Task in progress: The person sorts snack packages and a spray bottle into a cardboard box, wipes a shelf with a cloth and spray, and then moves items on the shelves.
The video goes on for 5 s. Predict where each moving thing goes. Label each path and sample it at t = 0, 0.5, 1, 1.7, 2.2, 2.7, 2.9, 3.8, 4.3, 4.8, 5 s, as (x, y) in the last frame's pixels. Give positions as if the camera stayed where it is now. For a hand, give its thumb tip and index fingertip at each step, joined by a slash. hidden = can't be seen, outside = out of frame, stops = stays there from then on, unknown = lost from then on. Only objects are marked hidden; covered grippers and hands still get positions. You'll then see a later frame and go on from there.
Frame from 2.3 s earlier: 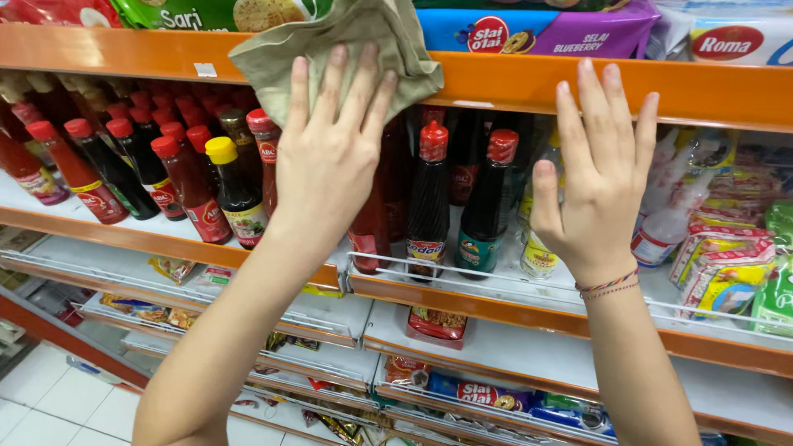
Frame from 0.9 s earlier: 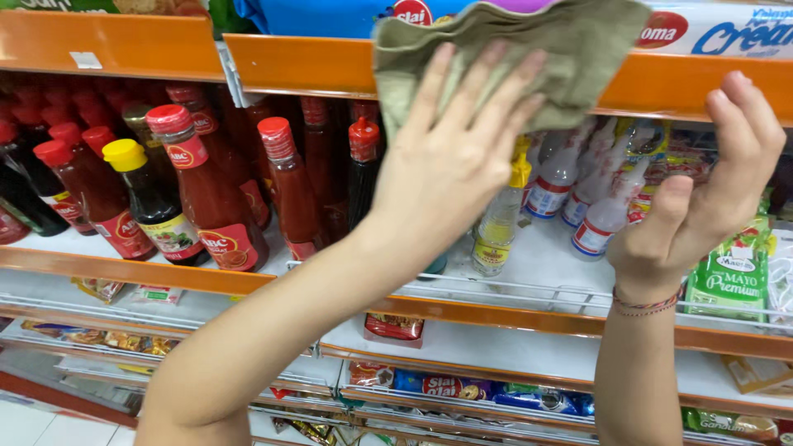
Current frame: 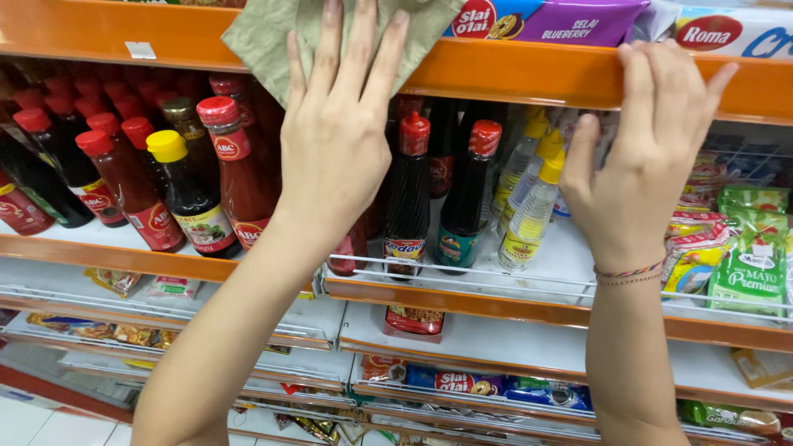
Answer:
olive green cloth: (341, 37) (464, 60) (633, 80) outside outside outside outside outside (530, 310) (615, 325) (422, 305)
left hand: (376, 98)/(403, 16) (492, 117)/(516, 69) (679, 141)/(719, 81) outside outside outside outside outside (549, 337)/(571, 318) (593, 353)/(617, 334) (479, 321)/(480, 295)
right hand: (597, 133)/(622, 65) (642, 150)/(641, 106) (764, 196)/(784, 136) outside outside outside outside outside (778, 362)/outside (742, 361)/(757, 338) (722, 360)/(735, 340)

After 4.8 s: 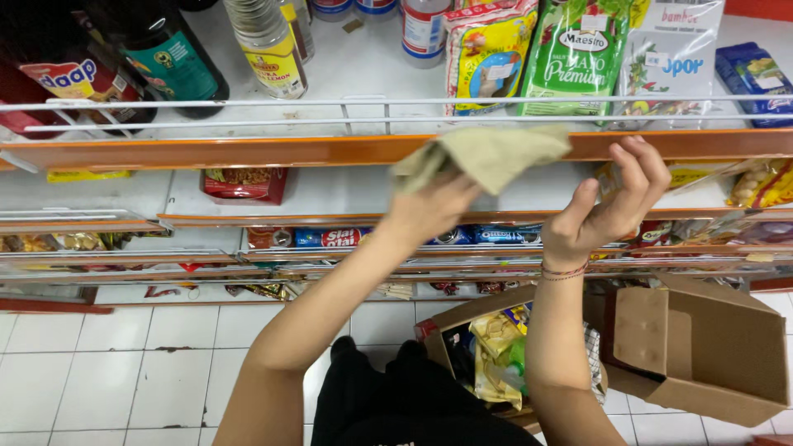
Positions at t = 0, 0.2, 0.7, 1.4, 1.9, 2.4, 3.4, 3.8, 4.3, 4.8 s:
olive green cloth: (483, 155) (214, 142) (271, 120) (47, 104) (161, 132) (198, 139) (348, 168) (512, 167) (394, 154) (682, 151)
left hand: (458, 190)/(483, 166) (311, 162)/(300, 125) (333, 150)/(313, 114) (145, 141)/(95, 106) (209, 158)/(184, 131) (200, 163)/(202, 137) (336, 188)/(352, 165) (492, 190)/(511, 171) (439, 183)/(449, 157) (652, 183)/(709, 149)
right hand: (593, 177)/(616, 148) (573, 179)/(594, 153) (483, 176)/(500, 150) (309, 166)/(300, 119) (317, 149)/(312, 108) (302, 139)/(303, 107) (427, 177)/(442, 149) (553, 208)/(570, 183) (643, 215)/(662, 190) (676, 227)/(695, 204)

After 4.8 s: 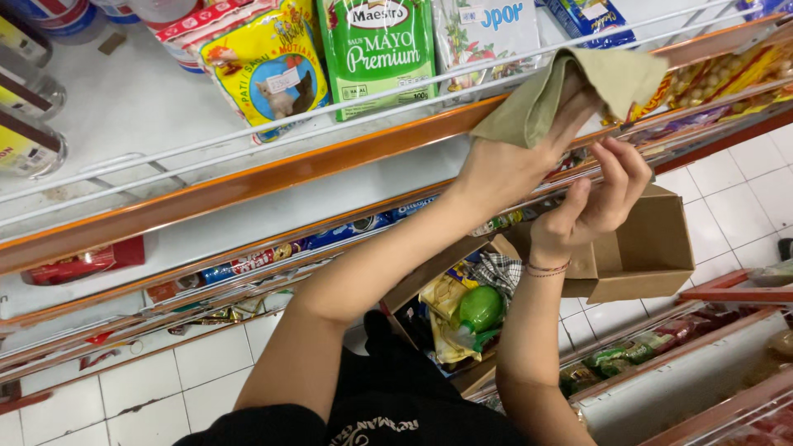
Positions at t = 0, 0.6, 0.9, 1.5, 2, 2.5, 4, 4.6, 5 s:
olive green cloth: (572, 93) (347, 168) (590, 106) (523, 102) (700, 89) (622, 127) (354, 142) (316, 166) (115, 152)
left hand: (554, 132)/(596, 86) (402, 175)/(404, 146) (577, 135)/(608, 98) (552, 139)/(591, 103) (671, 136)/(719, 92) (609, 159)/(648, 128) (378, 157)/(379, 128) (324, 183)/(329, 155) (202, 186)/(178, 149)
right hand: (584, 175)/(597, 146) (585, 157)/(595, 131) (632, 149)/(648, 123) (709, 158)/(729, 135) (712, 162)/(733, 138) (726, 169)/(745, 147) (554, 147)/(568, 120) (407, 170)/(414, 140) (288, 185)/(289, 156)

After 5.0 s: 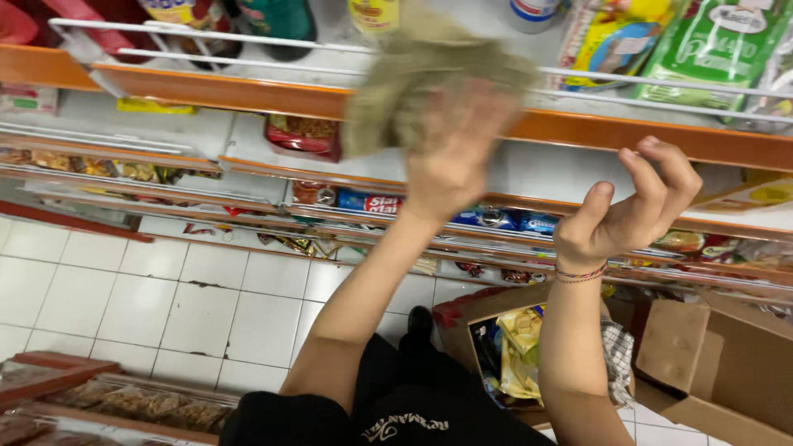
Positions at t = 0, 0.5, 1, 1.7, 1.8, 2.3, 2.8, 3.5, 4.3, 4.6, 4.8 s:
olive green cloth: (434, 89) (102, 52) (341, 166) (258, 169) (202, 157) (197, 154) (386, 184) (558, 200) (566, 203) (694, 218) (716, 225)
left hand: (471, 143)/(500, 108) (199, 70)/(137, 23) (364, 196)/(366, 175) (298, 174)/(261, 163) (257, 169)/(227, 165) (258, 167)/(222, 156) (385, 204)/(389, 190) (533, 227)/(569, 208) (553, 227)/(591, 216) (669, 242)/(721, 228) (677, 247)/(734, 235)
right hand: (607, 178)/(623, 153) (458, 158)/(469, 130) (387, 193)/(376, 164) (394, 205)/(386, 173) (393, 204)/(385, 172) (396, 205)/(392, 173) (434, 204)/(430, 179) (575, 261)/(590, 241) (622, 292)/(642, 279) (657, 301)/(683, 292) (666, 305)/(694, 296)

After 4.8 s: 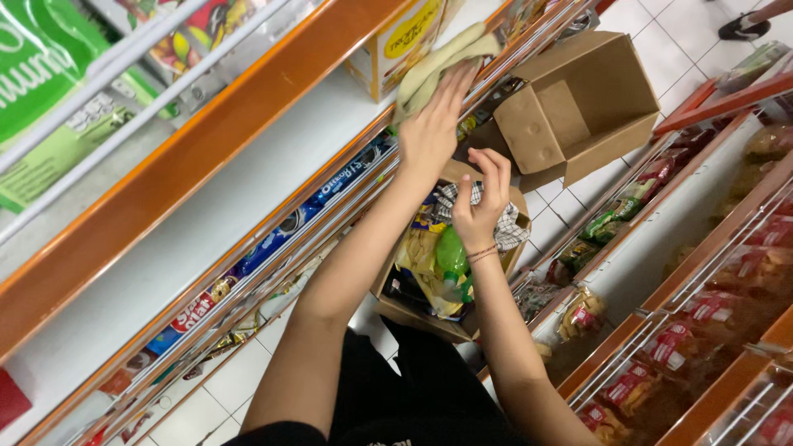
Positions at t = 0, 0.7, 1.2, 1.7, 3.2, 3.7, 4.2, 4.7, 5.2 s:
olive green cloth: (444, 68) (497, 46) (312, 206) (209, 236) (64, 364) (4, 426) outside outside outside
left hand: (442, 110)/(461, 65) (494, 79)/(511, 32) (332, 218)/(334, 193) (270, 228)/(235, 206) (109, 376)/(89, 352) (48, 429)/(28, 413) (14, 435)/outside (8, 433)/outside (54, 405)/(19, 386)
right hand: (467, 174)/(473, 151) (502, 163)/(512, 141) (430, 164)/(431, 143) (362, 170)/(356, 149) (206, 279)/(181, 272) (98, 377)/(57, 379) (75, 385)/(27, 385) (73, 384)/(33, 384) (107, 353)/(77, 352)

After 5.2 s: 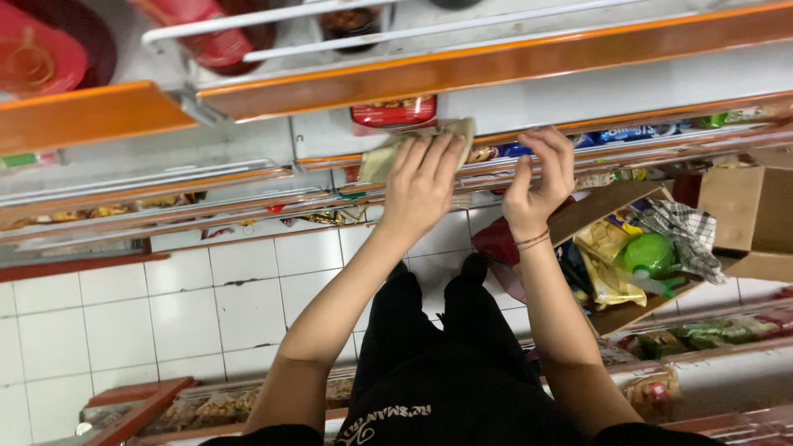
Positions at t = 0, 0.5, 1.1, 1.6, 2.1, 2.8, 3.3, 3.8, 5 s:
olive green cloth: (415, 149) (613, 120) (724, 113) (740, 107) outside (742, 351) (704, 271) hidden hidden
black-and-white checkered cloth: (682, 235) (682, 235) (682, 235) (682, 235) (683, 240) (684, 247) (655, 217) (676, 230) hidden
left hand: (450, 170)/(459, 136) (640, 152)/(667, 117) (706, 158)/(751, 128) (751, 150)/(785, 125) outside (690, 274)/(695, 268) (698, 174)/(686, 164) (754, 185)/(753, 175) unknown
right hand: (525, 156)/(523, 140) (710, 173)/(721, 157) (792, 179)/outside (788, 182)/outside outside (754, 352)/(757, 348) (715, 275)/(719, 272) (755, 245)/(727, 227) unknown

